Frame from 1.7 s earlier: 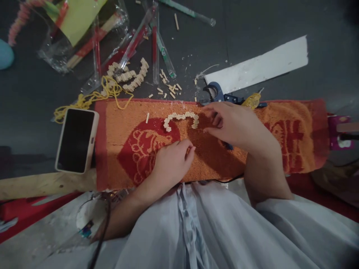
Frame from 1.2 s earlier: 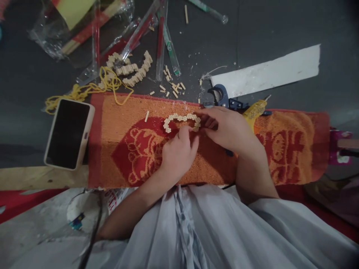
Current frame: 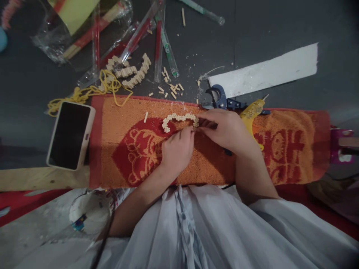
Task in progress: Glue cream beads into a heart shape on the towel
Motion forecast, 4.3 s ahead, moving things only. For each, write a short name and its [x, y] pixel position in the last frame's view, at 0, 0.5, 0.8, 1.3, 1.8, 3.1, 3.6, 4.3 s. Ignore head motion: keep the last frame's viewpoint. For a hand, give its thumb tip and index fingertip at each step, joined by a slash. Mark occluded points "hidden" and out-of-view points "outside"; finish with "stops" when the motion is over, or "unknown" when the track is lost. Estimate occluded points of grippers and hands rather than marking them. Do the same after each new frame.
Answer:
left hand: [191, 134]/[190, 130] [190, 133]/[191, 128] [190, 133]/[189, 130] [189, 133]/[190, 130] [185, 138]/[189, 135] [190, 149]/[192, 154] [189, 149]/[191, 154] [183, 142]/[189, 133]

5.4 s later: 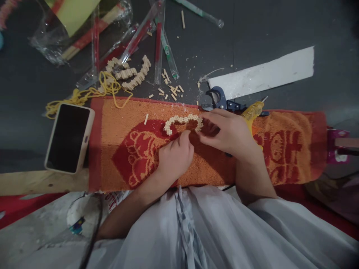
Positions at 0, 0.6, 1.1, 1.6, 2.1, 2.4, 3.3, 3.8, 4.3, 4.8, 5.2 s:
curved chain of cream beads: [183, 120] [186, 121] [186, 119] [185, 120] [184, 122] [183, 121] [174, 118] stops
small flower-shaped cream bead cluster: [197, 129] [200, 130] [201, 126] [200, 129] [198, 133] [196, 133] [185, 129] stops
left hand: [186, 142]/[188, 131] [188, 145]/[193, 135] [194, 149]/[203, 134] [186, 150]/[187, 139] [172, 142]/[168, 123] [168, 138]/[168, 129] [161, 135]/[161, 120] [159, 134]/[161, 120] [160, 135]/[162, 119] [158, 133]/[159, 124] [158, 133]/[158, 123]
right hand: [200, 131]/[196, 121] [204, 132]/[200, 123] [202, 128]/[205, 125] [200, 131]/[200, 126] [200, 135]/[196, 125] [199, 134]/[193, 122] [188, 131]/[185, 119] stops

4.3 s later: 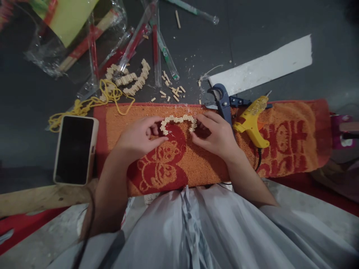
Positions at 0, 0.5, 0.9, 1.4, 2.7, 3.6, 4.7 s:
right hand: [194, 131]/[189, 119] [194, 131]/[189, 119] [194, 131]/[191, 119] [193, 131]/[190, 119] [193, 132]/[190, 119] [194, 133]/[190, 117] [194, 133]/[190, 134]

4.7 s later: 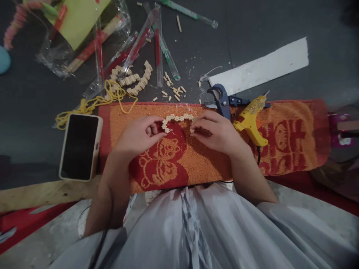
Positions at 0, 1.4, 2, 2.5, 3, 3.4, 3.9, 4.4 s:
small flower-shaped cream bead cluster: [192, 130] [192, 128] [193, 129] [206, 130] [194, 132] [196, 131] [192, 130] [195, 131]
right hand: [194, 131]/[191, 131] [192, 132]/[192, 115] [196, 132]/[191, 131] [204, 136]/[206, 128] [199, 132]/[197, 134] [197, 135]/[198, 133] [192, 133]/[195, 133] [196, 133]/[192, 132]

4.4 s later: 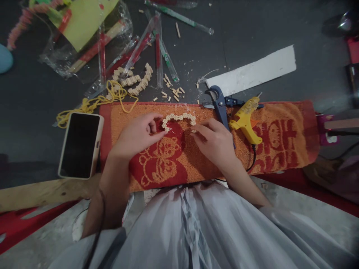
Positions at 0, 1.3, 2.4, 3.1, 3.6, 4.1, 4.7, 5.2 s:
left hand: [166, 132]/[163, 120] [165, 132]/[162, 119] [188, 131]/[186, 132] [186, 130]/[187, 126] [186, 131]/[186, 126] stops
right hand: [195, 131]/[191, 130] [194, 133]/[197, 128] [198, 130]/[190, 113] [193, 129]/[188, 116] stops

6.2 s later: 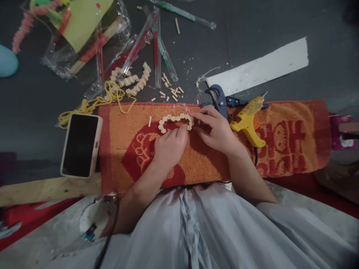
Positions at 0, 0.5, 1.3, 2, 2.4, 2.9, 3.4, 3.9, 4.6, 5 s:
left hand: [183, 132]/[184, 127] [183, 132]/[184, 128] [182, 131]/[183, 127] [182, 133]/[183, 127] [180, 133]/[184, 127] [158, 134]/[160, 117] [160, 133]/[162, 120] stops

